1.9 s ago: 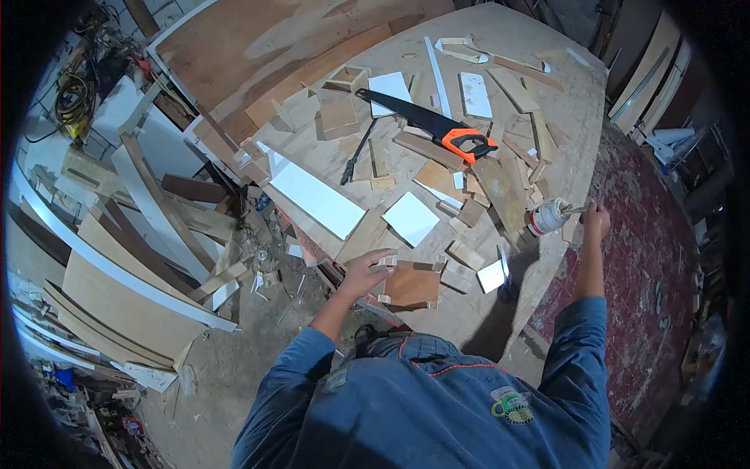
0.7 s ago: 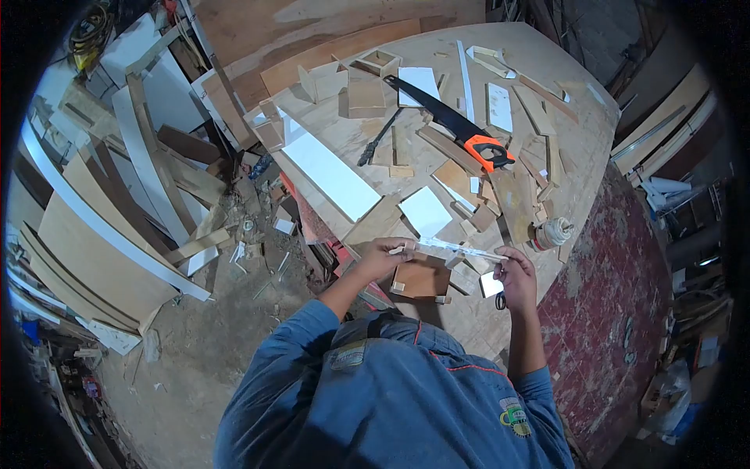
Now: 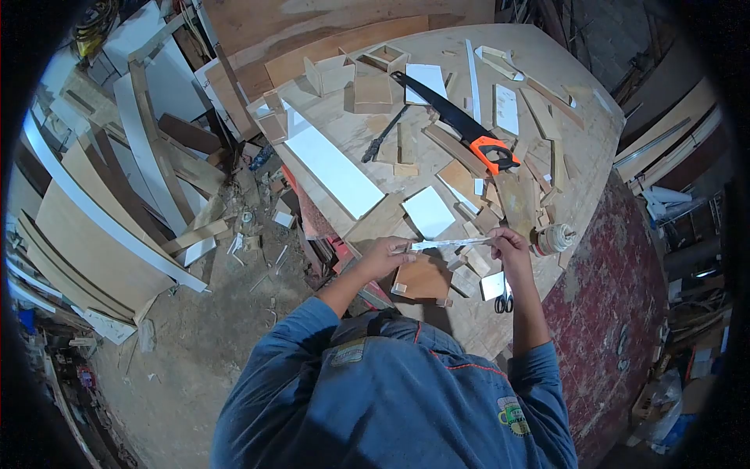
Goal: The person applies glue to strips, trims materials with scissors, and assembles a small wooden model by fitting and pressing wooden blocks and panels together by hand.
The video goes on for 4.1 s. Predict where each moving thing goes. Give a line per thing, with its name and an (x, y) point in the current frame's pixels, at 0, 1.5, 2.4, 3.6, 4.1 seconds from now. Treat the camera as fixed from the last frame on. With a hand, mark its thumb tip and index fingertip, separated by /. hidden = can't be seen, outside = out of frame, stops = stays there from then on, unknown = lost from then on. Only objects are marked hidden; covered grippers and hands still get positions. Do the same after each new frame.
thin glue applicator stick: (452, 243) (455, 240) (475, 243) (586, 239) (582, 234)
left hand: (412, 257)/(416, 247) (413, 258)/(416, 249) (413, 264)/(417, 243) (334, 287)/(333, 278) (436, 296)/(444, 280)
right hand: (494, 239)/(489, 236) (497, 241)/(492, 236) (515, 248)/(510, 245) (594, 238)/(595, 236) (590, 235)/(590, 232)

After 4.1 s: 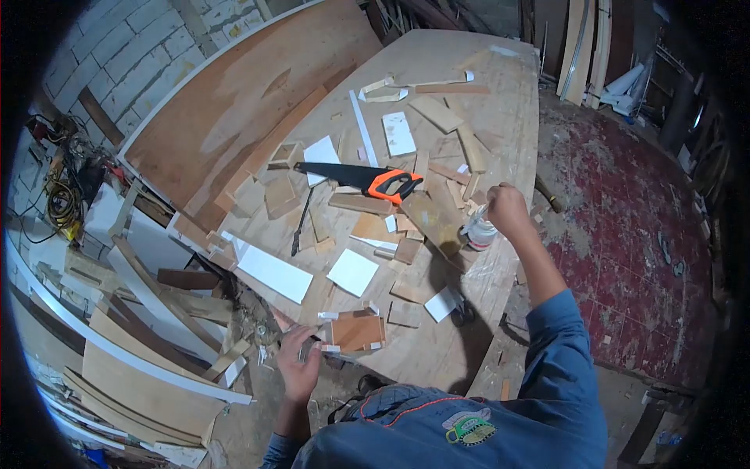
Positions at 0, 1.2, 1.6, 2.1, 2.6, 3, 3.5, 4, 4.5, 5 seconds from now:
thin glue applicator stick: (484, 209) (496, 210) (414, 289) (402, 296) (445, 254) (490, 213) (488, 208) (497, 208) (491, 214) (494, 213)
left hand: (315, 345)/(312, 332) (367, 313)/(354, 281) (366, 311)/(355, 280) (366, 310)/(351, 278) (368, 311)/(356, 281) stops
right hand: (495, 202)/(493, 200) (534, 207)/(529, 202) (453, 282)/(447, 278) (439, 290)/(435, 287) (486, 258)/(482, 255) (506, 211)/(502, 206) (496, 205)/(492, 201) (516, 200)/(511, 195) (507, 210)/(500, 206) (506, 208)/(499, 204)

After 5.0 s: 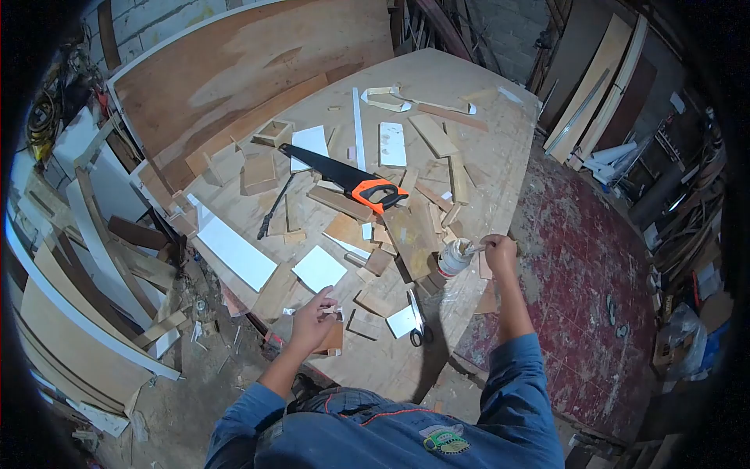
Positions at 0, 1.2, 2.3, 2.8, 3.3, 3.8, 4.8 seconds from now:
thin glue applicator stick: (477, 247) (377, 307) (369, 312) (372, 312) (377, 309) (374, 311) (368, 352)
left hand: (332, 316)/(330, 287) (333, 318)/(334, 293) (335, 317)/(333, 291) (334, 317)/(333, 291) (332, 317)/(333, 291) (332, 317)/(330, 288) (326, 361)/(327, 340)
right hand: (489, 245)/(484, 240) (406, 313)/(406, 303) (405, 315)/(404, 312) (407, 315)/(407, 317) (415, 313)/(415, 312) (407, 318)/(408, 312) (404, 351)/(404, 348)

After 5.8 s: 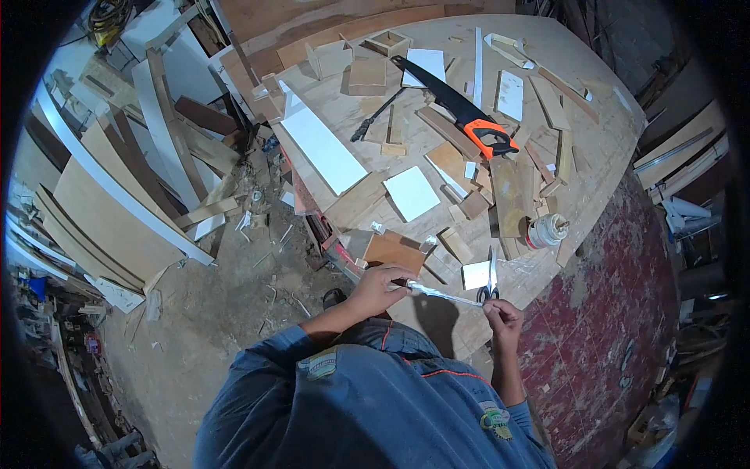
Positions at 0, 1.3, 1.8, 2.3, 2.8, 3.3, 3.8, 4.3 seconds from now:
thin glue applicator stick: (445, 295) (402, 303) (383, 295) (385, 299) (381, 301) (388, 307) (389, 307) (515, 310)
left hand: (406, 291)/(413, 277) (344, 272)/(348, 254) (351, 275)/(366, 254) (354, 269)/(367, 258) (355, 269)/(368, 259) (353, 272)/(367, 260) (353, 272)/(366, 260) (341, 261)/(349, 246)
right hand: (486, 307)/(485, 305) (423, 338)/(429, 327) (386, 338)/(395, 330) (382, 341)/(392, 335) (387, 345)/(384, 340) (391, 344)/(387, 344) (388, 348)/(388, 342) (501, 358)/(496, 350)

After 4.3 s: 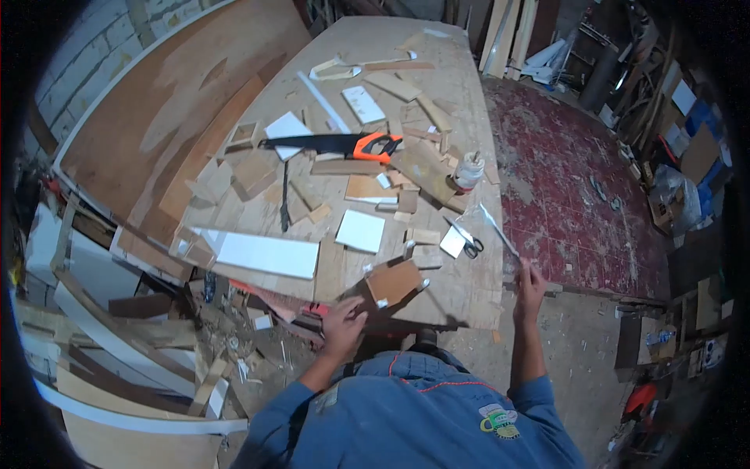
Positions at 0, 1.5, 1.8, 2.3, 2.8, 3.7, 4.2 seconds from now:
thin glue applicator stick: (500, 232) (477, 157) stops
white square panel: (360, 231) (359, 233) (377, 188) (452, 265) (468, 294) (454, 298) (454, 298)
left hand: (363, 315)/(359, 300) (344, 328)/(342, 327) (318, 319)/(318, 317) (362, 282)/(352, 260) (372, 279)/(366, 262) (371, 280)/(362, 268) (365, 284)/(361, 270)
right hand: (524, 263)/(516, 264) (371, 238)/(366, 213) (388, 178)/(387, 174) (458, 233)/(446, 230) (477, 278)/(475, 274) (372, 272)/(369, 265) (370, 270)/(367, 263)

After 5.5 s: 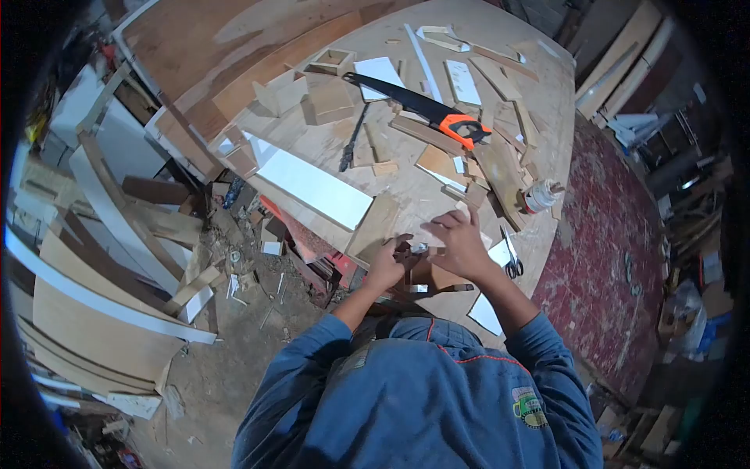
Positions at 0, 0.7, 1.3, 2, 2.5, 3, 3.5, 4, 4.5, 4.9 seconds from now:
white square panel: (487, 313) (489, 311) (462, 267) (446, 260) stops
left hand: (416, 258)/(412, 238) (366, 253)/(368, 247) (411, 260)/(415, 244) (423, 264)/(419, 255) (423, 261)/(421, 256) (420, 266)/(418, 261) (416, 262)/(414, 257) (420, 249)/(416, 236) stops
right hand: (436, 256)/(427, 226) (487, 335)/(503, 295) (490, 294)/(488, 227) (481, 272)/(476, 279) (482, 274)/(480, 283) (481, 275)/(478, 285) (477, 276)/(475, 280) (472, 251)/(471, 234) (472, 248)/(469, 238) (473, 244)/(469, 238)

